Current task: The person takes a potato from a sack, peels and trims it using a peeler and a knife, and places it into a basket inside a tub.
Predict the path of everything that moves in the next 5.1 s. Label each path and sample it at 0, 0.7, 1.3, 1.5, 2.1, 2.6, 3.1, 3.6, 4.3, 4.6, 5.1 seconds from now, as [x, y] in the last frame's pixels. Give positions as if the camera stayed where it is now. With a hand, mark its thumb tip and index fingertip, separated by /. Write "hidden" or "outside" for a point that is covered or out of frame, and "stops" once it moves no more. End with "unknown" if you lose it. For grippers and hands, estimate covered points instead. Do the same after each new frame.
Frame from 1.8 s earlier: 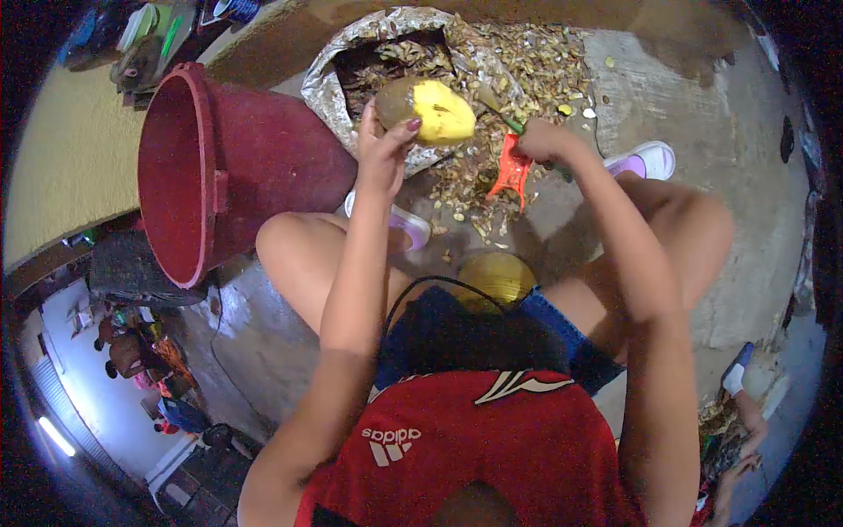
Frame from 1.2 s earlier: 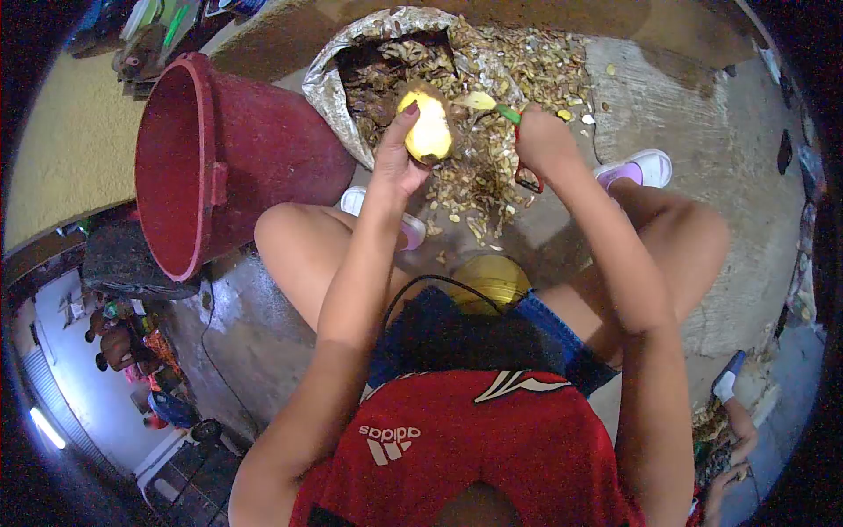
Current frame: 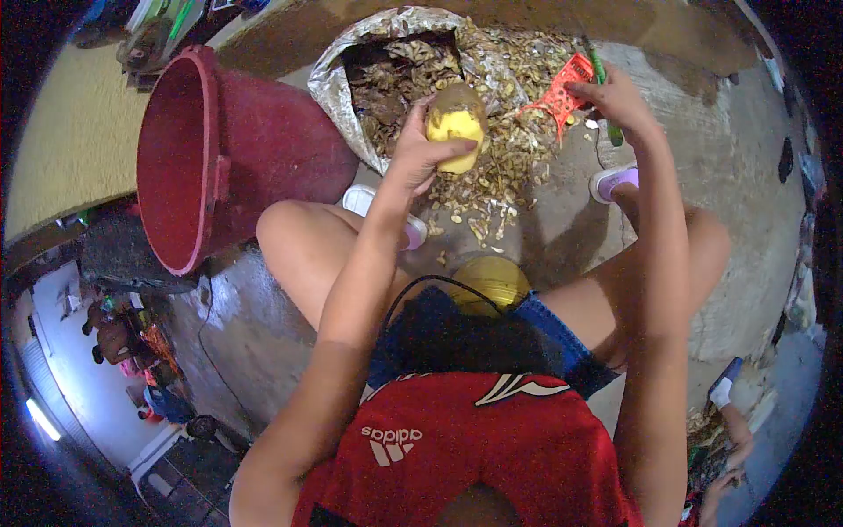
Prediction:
partly peeled potato: [456, 126] [474, 126] [467, 123] [465, 124] [462, 117] [455, 115] [486, 136] [474, 123] [457, 100] stops
orange plastic peeler: [562, 92] [516, 71] [500, 70] [486, 88] [507, 58] [539, 40] [519, 53] [564, 65] [501, 151] [507, 158] [547, 135]
green-handled knife: [599, 72] [550, 43] [531, 39] [510, 42] [546, 28] [570, 16] [557, 22] [566, 38] [481, 123] [483, 115] [538, 85]
left hand: [474, 146]/[450, 100] [485, 159]/[458, 102] [481, 150]/[452, 106] [480, 152]/[455, 110] [481, 146]/[449, 102] [476, 145]/[445, 97] [486, 172]/[481, 104] [487, 156]/[465, 103] [479, 124]/[444, 86] stops
right hand: [565, 84]/[576, 77] [519, 63]/[540, 50] [499, 65]/[515, 53] [483, 79]/[501, 60] [503, 52]/[523, 49] [536, 30]/[559, 20] [518, 40]/[535, 34] [568, 54]/[579, 39] [514, 134]/[512, 120] [512, 136]/[512, 123] [550, 107]/[552, 101]

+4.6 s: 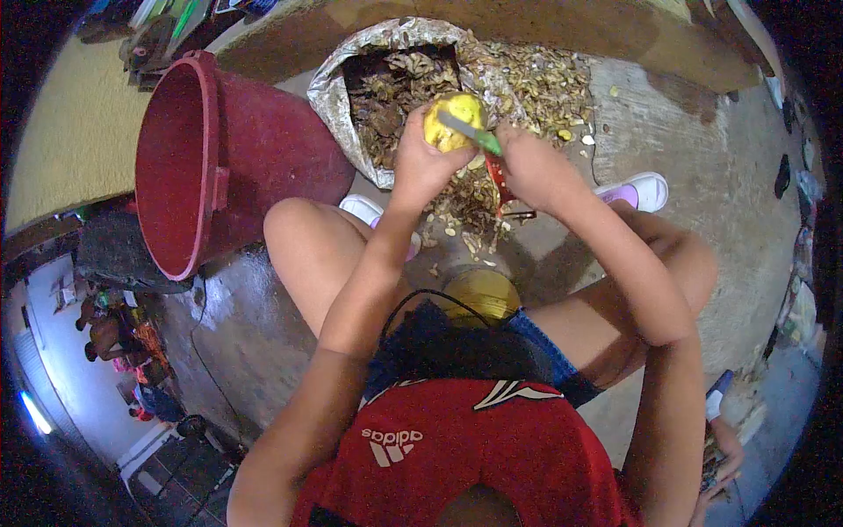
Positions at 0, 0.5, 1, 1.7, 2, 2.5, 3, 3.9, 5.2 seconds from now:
orange plastic peeler: [501, 180] [542, 156] [517, 169] [501, 148] [542, 150] [508, 177] [521, 168] [520, 188] [513, 180]
green-handled knife: [479, 137] [535, 105] [490, 122] [481, 126] [531, 100] [482, 123] [521, 121] [494, 126] [495, 127]
left hand: [473, 146]/[443, 105] [476, 153]/[438, 108] [476, 147]/[435, 109] [467, 145]/[440, 112] [465, 154]/[440, 113] [470, 149]/[435, 110] [474, 160]/[440, 117] [485, 150]/[446, 109] [480, 147]/[464, 103]
right hand: [506, 159]/[508, 146] [546, 127]/[549, 121] [514, 139]/[520, 128] [506, 141]/[516, 127] [540, 121]/[547, 113] [509, 140]/[513, 128] [529, 139]/[536, 137] [524, 149]/[531, 141] [514, 152]/[522, 134]

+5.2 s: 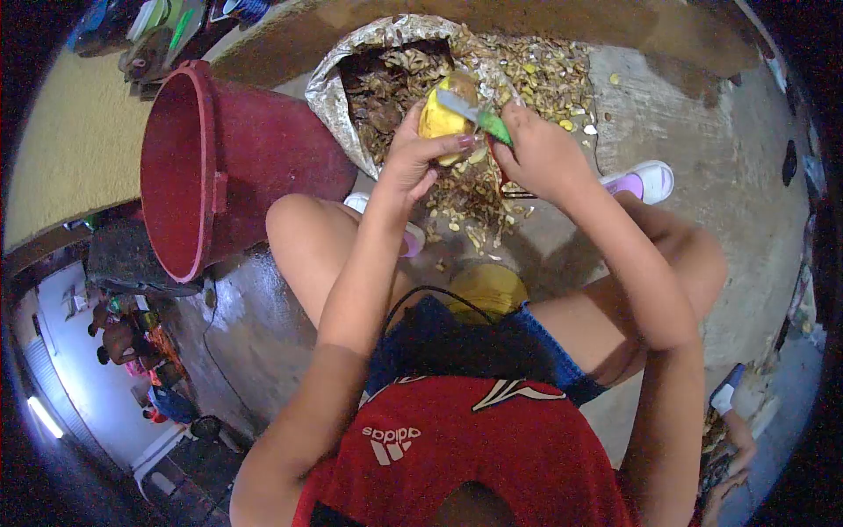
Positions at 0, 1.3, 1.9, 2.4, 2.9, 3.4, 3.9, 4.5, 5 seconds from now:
partly peeled potato: [449, 116] [434, 119] [444, 123] [427, 118] [446, 132] [445, 136] [438, 128] [431, 132] [434, 117]
orange plastic peeler: [504, 171] [503, 173] [497, 171] [509, 159] [509, 176] [538, 151] [512, 186] [527, 182] [507, 176]
green-handled knife: [483, 119] [478, 116] [489, 117] [511, 105] [479, 119] [512, 95] [475, 132] [504, 129] [484, 115]
left hand: [467, 140]/[451, 97] [454, 152]/[424, 103] [462, 164]/[434, 105] [433, 137]/[429, 100] [476, 163]/[455, 119] [470, 165]/[432, 110] [454, 152]/[423, 98] [450, 160]/[414, 106] [457, 149]/[438, 95]
right hand: [504, 143]/[512, 124] [493, 135]/[507, 128] [495, 132]/[504, 129] [504, 118]/[521, 129] [501, 140]/[511, 127] [532, 116]/[542, 111] [497, 149]/[508, 135] [517, 149]/[528, 146] [500, 140]/[506, 132]

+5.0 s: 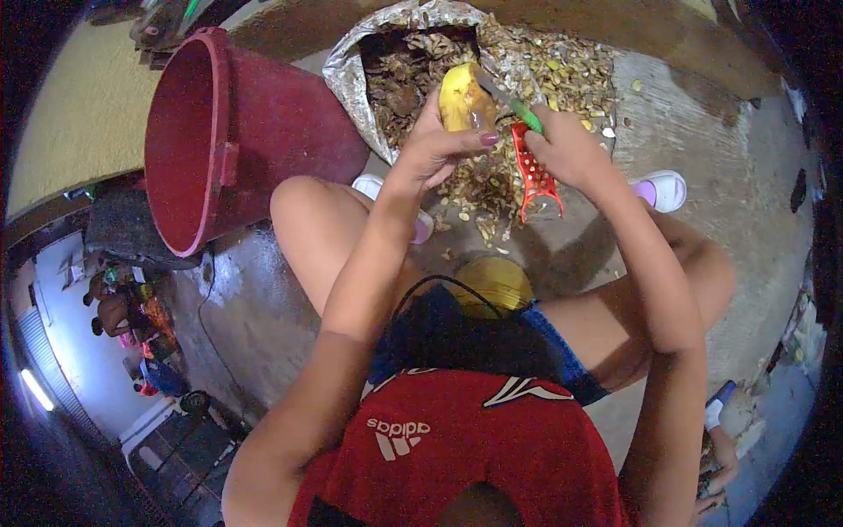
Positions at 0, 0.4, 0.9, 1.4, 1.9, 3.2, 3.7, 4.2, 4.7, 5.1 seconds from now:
partly peeled potato: [468, 103] [474, 104] [484, 122] [463, 106] [472, 122] [480, 117] [465, 102] [467, 102] [468, 110] [484, 157]
orange plastic peeler: [535, 171] [546, 197] [565, 156] [541, 210] [559, 138] [539, 161] [525, 194] [530, 189] [530, 199] [541, 174]
green-handled knife: [516, 107] [503, 134] [538, 84] [488, 140] [544, 73] [520, 89] [486, 131] [490, 120] [487, 132] [535, 116]
left hand: [491, 138]/[472, 81] [494, 146]/[480, 88] [499, 180]/[487, 97] [490, 156]/[460, 88] [493, 179]/[470, 97] [494, 171]/[487, 91] [482, 145]/[469, 91] [488, 148]/[474, 88] [485, 153]/[474, 102] [492, 212]/[492, 127]
right hand: [531, 134]/[537, 127] [529, 157]/[541, 145] [554, 103]/[568, 102] [519, 156]/[531, 141] [558, 100]/[571, 94] [538, 114]/[551, 114] [513, 152]/[524, 139] [518, 142]/[531, 134] [513, 152]/[525, 144] [541, 141]/[550, 145]

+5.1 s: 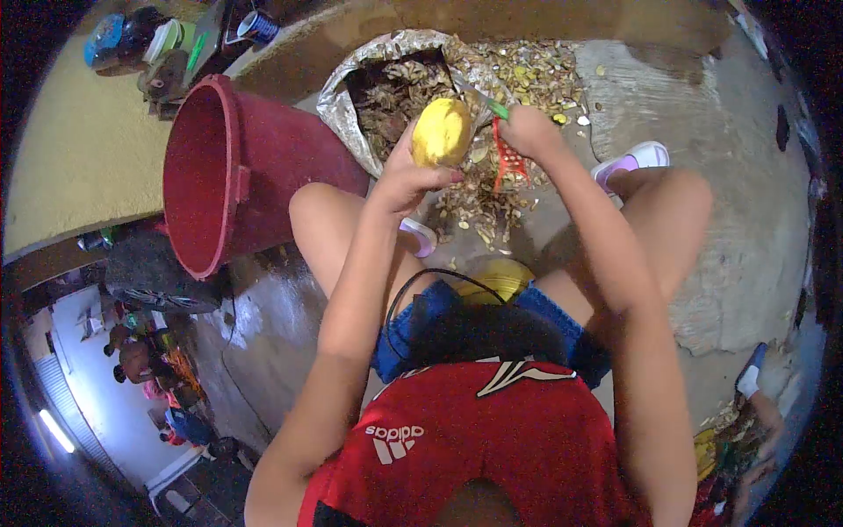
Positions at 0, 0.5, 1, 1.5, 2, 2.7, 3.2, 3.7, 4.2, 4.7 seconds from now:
partly peeled potato: [443, 134] [432, 154] [440, 157] [427, 148] [423, 149] [410, 153] [441, 152] [432, 140] [430, 139] [438, 139]
orange plastic peeler: [510, 154] [484, 220] [509, 184] [481, 227] [468, 205] [492, 134] [462, 125] [508, 43] [478, 65] [497, 54]
green-handled knife: [493, 105] [460, 162] [501, 134] [442, 168] [441, 152] [521, 105] [494, 80] [546, 27] [513, 37] [527, 37]
left hand: [456, 175]/[446, 112] [456, 198]/[434, 139] [457, 205]/[443, 138] [427, 188]/[434, 143] [422, 174]/[432, 143] [423, 178]/[419, 134] [452, 187]/[441, 122] [431, 173]/[432, 124] [437, 160]/[425, 122] [438, 165]/[433, 117]
right hand: [502, 124]/[513, 128] [477, 181]/[487, 171] [507, 150]/[515, 154] [467, 182]/[478, 172] [469, 164]/[479, 152] [499, 124]/[508, 114] [461, 109]/[482, 92] [517, 35]/[545, 32] [486, 54]/[506, 42] [497, 46]/[518, 39]

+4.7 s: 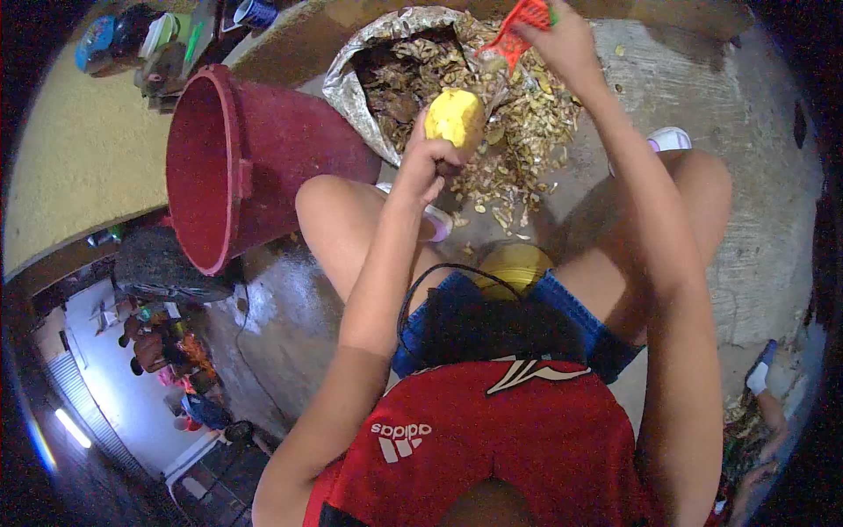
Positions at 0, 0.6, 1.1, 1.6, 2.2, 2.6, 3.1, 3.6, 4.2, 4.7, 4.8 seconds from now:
partly peeled potato: [454, 125] [448, 117] [447, 119] [439, 111] [443, 111] [433, 118] [444, 118] [446, 114] [431, 123] [445, 122] [446, 124]
orange plastic peeler: [518, 32] [496, 45] [524, 26] [508, 37] [482, 57] [516, 41] [477, 77] [470, 79] [499, 50] [478, 65] [514, 34]
green-handled knife: [551, 14] [536, 18] [568, 13] [554, 29] [531, 34] [549, 22] [523, 40] [508, 44] [532, 30] [515, 37] [542, 24]
left hand: [455, 154]/[448, 100] [465, 153]/[436, 96] [462, 155]/[438, 97] [457, 148]/[422, 89] [459, 154]/[433, 88] [429, 127]/[434, 96] [412, 99]/[444, 86] [419, 89]/[447, 80] [406, 100]/[433, 94] [417, 97]/[445, 93] [418, 98]/[444, 94]
right hand: [517, 24]/[540, 17] [498, 36]/[522, 22] [531, 17]/[554, 8] [509, 38]/[522, 47] [487, 55]/[508, 61] [522, 34]/[546, 20] [474, 67]/[496, 51] [469, 69]/[493, 45] [493, 46]/[516, 35] [478, 55]/[502, 39] [505, 32]/[529, 18]

